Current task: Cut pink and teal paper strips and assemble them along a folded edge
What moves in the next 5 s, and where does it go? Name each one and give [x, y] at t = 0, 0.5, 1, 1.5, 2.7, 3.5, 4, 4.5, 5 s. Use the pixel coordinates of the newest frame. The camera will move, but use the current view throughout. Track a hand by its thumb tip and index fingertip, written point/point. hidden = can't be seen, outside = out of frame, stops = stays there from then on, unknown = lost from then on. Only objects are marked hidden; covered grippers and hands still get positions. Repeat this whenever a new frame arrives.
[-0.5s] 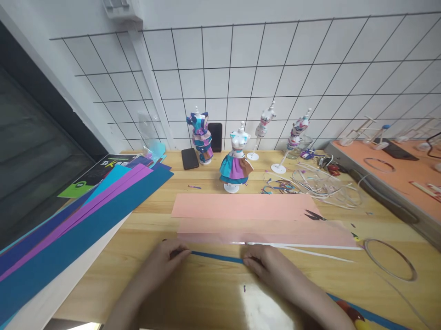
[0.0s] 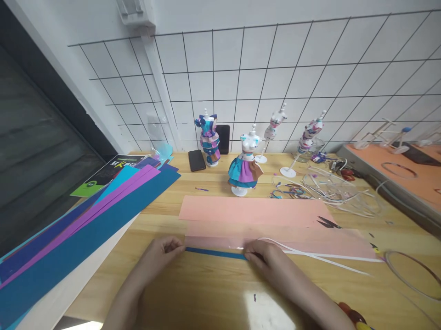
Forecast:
narrow teal paper strip: [240, 257] [240, 254] [240, 253] [241, 252] [242, 247] stops
right hand: [250, 253]/[251, 267] [249, 251]/[250, 262] [249, 251]/[252, 262] [249, 249]/[250, 259] [250, 246]/[249, 254] stops

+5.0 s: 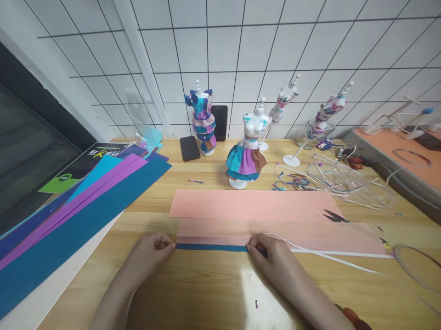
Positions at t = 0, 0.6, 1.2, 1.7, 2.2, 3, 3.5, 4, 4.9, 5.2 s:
narrow teal paper strip: [242, 248] [244, 249] [247, 249] [262, 255] [282, 259] [286, 259] [281, 255] [280, 263] [281, 251] [280, 250]
white tape backing strip: [320, 255] [320, 255] [320, 255] [346, 263] [350, 253] [378, 250] outside stops
left hand: [177, 244]/[168, 250] [177, 239]/[168, 242] [241, 250]/[244, 258] [243, 249]/[248, 245] [246, 252]/[250, 250] [243, 252]/[247, 249] [242, 254]/[249, 249] [247, 253]/[250, 250] [249, 261]/[254, 247] [249, 264]/[255, 246]
right hand: [253, 245]/[252, 254] [255, 247]/[253, 255] [254, 246]/[252, 254] [272, 243]/[263, 237] [287, 244]/[288, 255] [399, 257]/[392, 262] [377, 271]/[363, 254] [306, 267]/[306, 276] [321, 254]/[325, 266] [322, 253]/[326, 266]

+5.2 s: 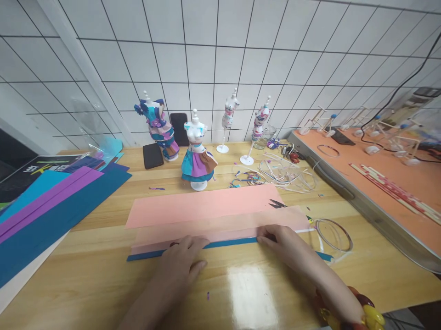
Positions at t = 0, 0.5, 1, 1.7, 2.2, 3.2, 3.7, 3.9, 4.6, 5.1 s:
narrow teal paper strip: [229, 242] [230, 242] [229, 242] [213, 244] [221, 243] stops
white tape backing strip: [322, 246] [322, 246] [322, 246] [322, 246] [322, 246] [342, 229] [350, 226] [356, 226] [362, 230] [362, 230]
left hand: [200, 261]/[209, 244] [201, 262]/[209, 245] [201, 262]/[208, 243] [251, 265]/[249, 239] [264, 264]/[258, 238] [260, 260]/[257, 238] stops
right hand: [262, 238]/[265, 248] [262, 237]/[264, 244] [262, 236]/[265, 242] [265, 236]/[267, 240] [273, 232]/[277, 247] [354, 228]/[353, 238] [385, 229]/[383, 238] [391, 237]/[385, 230] [313, 231]/[322, 245] [314, 236]/[314, 239]

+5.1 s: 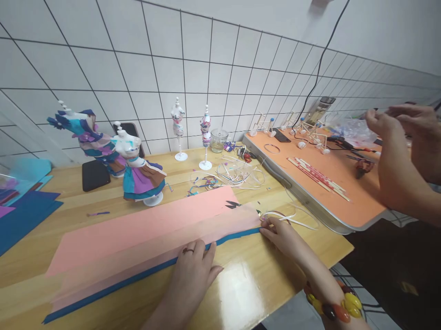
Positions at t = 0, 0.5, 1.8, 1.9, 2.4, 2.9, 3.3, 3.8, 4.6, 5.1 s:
left hand: [215, 267]/[214, 245] [216, 267]/[214, 245] [214, 266]/[214, 244] [214, 266]/[214, 244] [214, 266]/[214, 244] [214, 266]/[214, 244] [214, 266]/[214, 244] [214, 267]/[215, 246] [218, 270]/[214, 245] [221, 275]/[213, 250]
right hand: [263, 229]/[263, 231] [262, 224]/[265, 226] [262, 222]/[262, 220] [262, 222]/[261, 220] [262, 223]/[259, 215] [268, 227]/[265, 219] [245, 253]/[238, 233] [229, 269]/[215, 247] [250, 248]/[251, 227] [238, 262]/[231, 241]

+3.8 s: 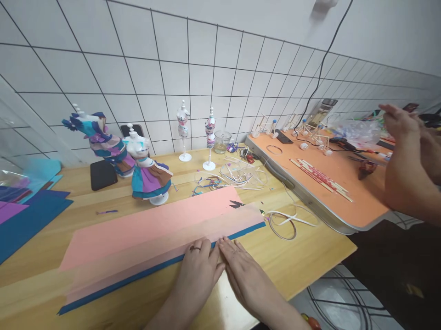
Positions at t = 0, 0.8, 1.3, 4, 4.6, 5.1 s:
narrow teal paper strip: [178, 258] [178, 258] [178, 258] [173, 269] [176, 269] [177, 269]
folded pink paper strip: [183, 237] [183, 237] [183, 237] [174, 246] [178, 247] [181, 247]
left hand: [219, 264]/[220, 244] [223, 267]/[219, 243] [227, 272]/[218, 248] [65, 304]/[69, 300] [57, 309]/[63, 311] [64, 308]/[60, 315]
right hand: [235, 267]/[220, 245] [255, 246]/[255, 226] [243, 260]/[236, 239] unknown

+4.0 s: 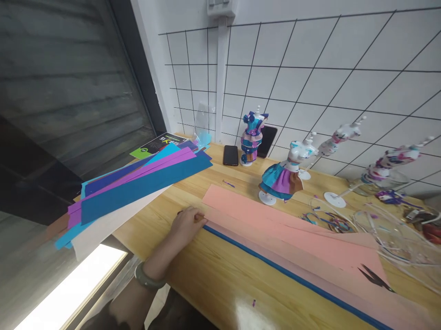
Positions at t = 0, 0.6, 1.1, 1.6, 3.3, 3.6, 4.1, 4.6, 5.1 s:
narrow teal paper strip: [276, 266] [280, 269] [288, 271] [294, 275] [328, 289] [324, 286] [264, 253] stops
folded pink paper strip: [279, 247] [284, 252] [293, 257] [298, 260] [272, 259] [276, 258] [282, 257] [286, 250] [284, 249]
left hand: [205, 220]/[205, 218] [203, 219]/[202, 222] [205, 221]/[201, 223] [205, 223]/[201, 225] [206, 222]/[198, 223] [207, 221]/[196, 222] unknown

